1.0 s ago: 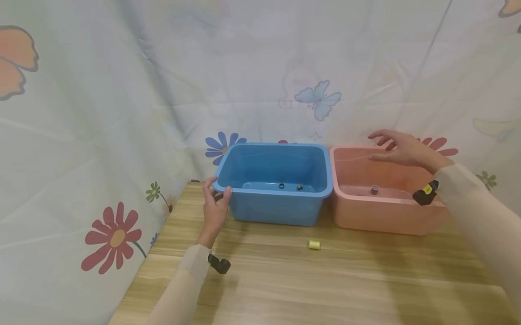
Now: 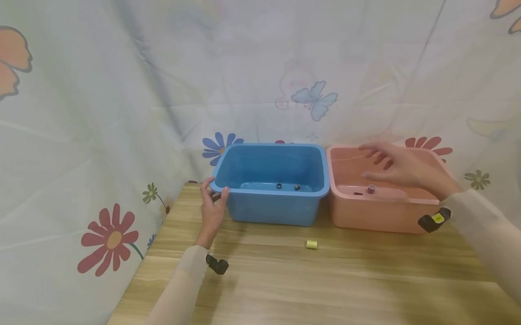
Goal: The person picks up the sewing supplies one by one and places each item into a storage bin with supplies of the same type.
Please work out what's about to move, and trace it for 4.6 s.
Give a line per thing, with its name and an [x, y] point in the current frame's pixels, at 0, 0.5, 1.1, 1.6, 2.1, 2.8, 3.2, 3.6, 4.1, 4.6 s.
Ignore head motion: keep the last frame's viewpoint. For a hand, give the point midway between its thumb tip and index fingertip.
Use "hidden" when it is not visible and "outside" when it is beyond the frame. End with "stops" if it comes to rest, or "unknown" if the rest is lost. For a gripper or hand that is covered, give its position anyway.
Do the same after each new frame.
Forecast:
right hand: [352, 164] [348, 175] [338, 196] [327, 210] [314, 227] [305, 239] stops

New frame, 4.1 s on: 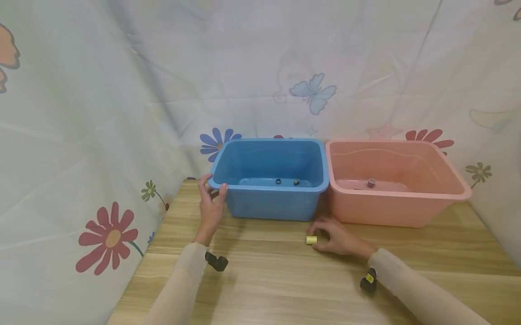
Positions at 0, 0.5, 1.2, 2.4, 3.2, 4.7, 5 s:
yellow thread spool: [312, 239] [313, 237] [315, 238] [320, 222] [334, 184] [379, 139] [387, 139]
right hand: [305, 239] [306, 238] [309, 237] [314, 222] [326, 185] [368, 144] [374, 142]

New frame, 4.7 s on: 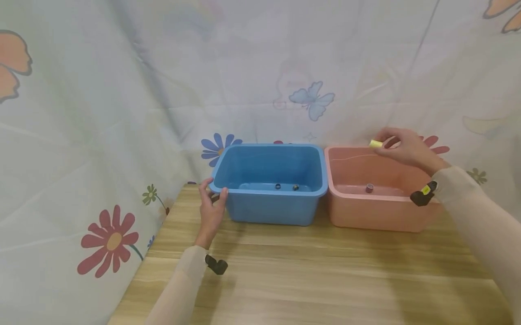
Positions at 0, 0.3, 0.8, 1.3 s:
yellow thread spool: [376, 144] [384, 144] [391, 146] [384, 172]
right hand: [366, 149] [372, 148] [380, 150] [383, 150]

